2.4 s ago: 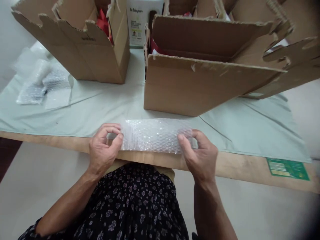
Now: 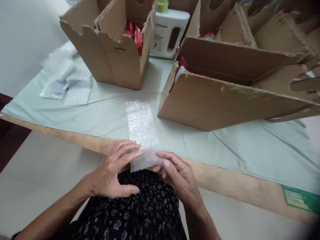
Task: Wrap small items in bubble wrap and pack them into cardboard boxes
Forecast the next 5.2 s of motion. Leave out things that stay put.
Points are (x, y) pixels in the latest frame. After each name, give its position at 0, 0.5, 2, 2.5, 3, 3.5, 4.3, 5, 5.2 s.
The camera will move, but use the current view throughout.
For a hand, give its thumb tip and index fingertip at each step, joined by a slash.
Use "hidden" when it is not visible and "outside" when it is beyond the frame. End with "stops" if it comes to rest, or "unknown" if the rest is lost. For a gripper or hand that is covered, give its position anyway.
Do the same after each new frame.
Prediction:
bubble wrap sheet: (142, 135) (139, 123) (139, 130) (179, 154) (261, 47) (148, 73) stops
cardboard box with red-and-white packets: (230, 90) (230, 90) (230, 90) (230, 90) (248, 84) (250, 76) (151, 119) (146, 102) (146, 94)
left hand: (138, 172)/(145, 150) (133, 136)/(133, 124) (126, 137)/(120, 121) (172, 156)/(178, 118) (230, 97)/(212, 87) (215, 81)/(238, 33) (129, 138)/(117, 117) (134, 137)/(116, 112) (146, 147)/(118, 115)
right hand: (162, 157)/(154, 153) (153, 151)/(145, 143) (147, 134)/(142, 130) (193, 158)/(183, 152) (246, 65)/(236, 76) (286, 66)/(265, 66) (192, 151)/(203, 117) (182, 110)/(184, 92) (182, 94)/(190, 67)

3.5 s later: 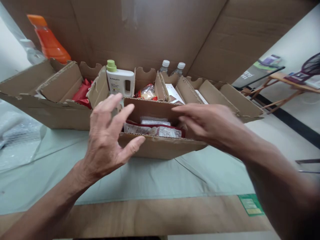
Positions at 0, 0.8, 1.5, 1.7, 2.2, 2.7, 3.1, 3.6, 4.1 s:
cardboard box with red-and-white packets: (158, 133) (91, 182) (81, 166) (82, 156) (83, 151) (105, 116) (109, 91) stops
cardboard box with red snack bags: (76, 98) (76, 98) (76, 98) (76, 98) (76, 98) (76, 98) (76, 98) (76, 98) (74, 142)
left hand: (140, 136)/(139, 108) (71, 208)/(59, 179) (77, 206)/(53, 177) (94, 214)/(53, 184) (113, 217)/(87, 193) (129, 164)/(113, 135) (131, 151)/(133, 139) (111, 187)/(119, 175) (42, 194)/(18, 177)
right hand: (183, 117)/(174, 116) (137, 207)/(141, 166) (124, 161)/(129, 138) (126, 141)/(131, 116) (121, 125)/(122, 109) (132, 139)/(135, 129) (132, 142)/(135, 128) (86, 124)/(84, 100) (96, 170)/(86, 173)

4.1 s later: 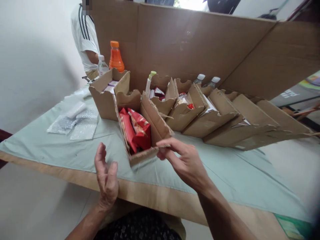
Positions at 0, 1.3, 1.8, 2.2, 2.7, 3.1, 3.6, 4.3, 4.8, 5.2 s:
bubble wrap sheet: (85, 125) (85, 125) (87, 121) (154, 170) (164, 176) (165, 176) (162, 178) (167, 194) (162, 178) (160, 175)
cardboard box with red snack bags: (140, 128) (191, 133) stops
left hand: (114, 160)/(101, 145) (150, 157)/(146, 139) (89, 134)/(92, 134) (178, 187)/(174, 170) (147, 164)/(145, 149) (154, 176)/(159, 166) (140, 165)/(139, 163) (169, 214)/(175, 191) (158, 194)/(160, 178) (160, 203)/(164, 189)
right hand: (163, 148)/(155, 149) (191, 161)/(192, 158) (190, 160)/(193, 158) (204, 171)/(202, 164) (181, 177)/(180, 164) (174, 190)/(170, 176) (183, 178)/(181, 178) (182, 232)/(170, 219) (187, 226)/(185, 214) (175, 202)/(167, 199)

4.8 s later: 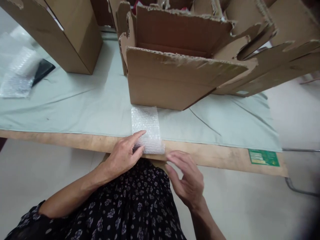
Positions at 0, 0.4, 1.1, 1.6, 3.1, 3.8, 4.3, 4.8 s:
bubble wrap sheet: (147, 130) (144, 127) (145, 129) (151, 128) hidden (100, 4) stops
cardboard box with red snack bags: (178, 65) (178, 65) (178, 65) (178, 65) (178, 70) (174, 65) (174, 65) (178, 73)
left hand: (142, 144)/(145, 131) (142, 151)/(145, 139) (139, 138)/(140, 130) (145, 123)/(146, 117) (145, 87)/(152, 80) unknown
right hand: (167, 165)/(164, 157) (159, 149)/(151, 147) (155, 143)/(151, 139) (156, 136)/(154, 128) (183, 38)/(208, 56) (237, 123)/(233, 117) (217, 130)/(214, 123) (200, 96)/(206, 84)

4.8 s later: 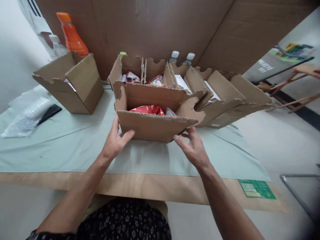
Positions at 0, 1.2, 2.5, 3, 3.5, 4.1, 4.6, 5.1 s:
cardboard box with red snack bags: (156, 117) (75, 128) (95, 85) (96, 81) stops
cardboard box with white-and-purple packs: (71, 83) (71, 83) (71, 83) (71, 83) (68, 80) (101, 134) (124, 124) (144, 112)
right hand: (174, 134)/(178, 124) (112, 122)/(115, 102) (118, 120)/(119, 110) (114, 120)/(111, 114) (62, 86)/(61, 85) (142, 120)/(138, 113) (147, 148)/(151, 137) (160, 146)/(164, 137)

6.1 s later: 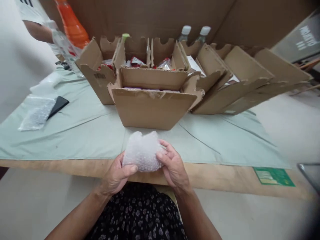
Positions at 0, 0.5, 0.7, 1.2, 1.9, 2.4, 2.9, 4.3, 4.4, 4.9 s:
bubble wrap sheet: (143, 151) (152, 156) (154, 149) (156, 148) (156, 148) (160, 151) (163, 166) (156, 90) stops
cardboard box with white-and-purple packs: (154, 99) (154, 99) (154, 99) (154, 99) (154, 99) (154, 99) (154, 99) (154, 99) (154, 99) (156, 142)
left hand: (137, 165)/(143, 150) (130, 158)/(137, 149) (128, 147)/(125, 136) (138, 151)/(143, 138) (133, 143)/(131, 135) (136, 148)/(130, 131) (136, 156)/(145, 157) (99, 80)/(97, 72) (107, 102)/(102, 92) (123, 156)/(115, 142)
right hand: (156, 154)/(155, 142) (176, 154)/(177, 156) (181, 152)/(182, 154) (169, 150)/(168, 136) (180, 144)/(181, 136) (183, 149)/(187, 136) (187, 162)/(177, 161) unknown

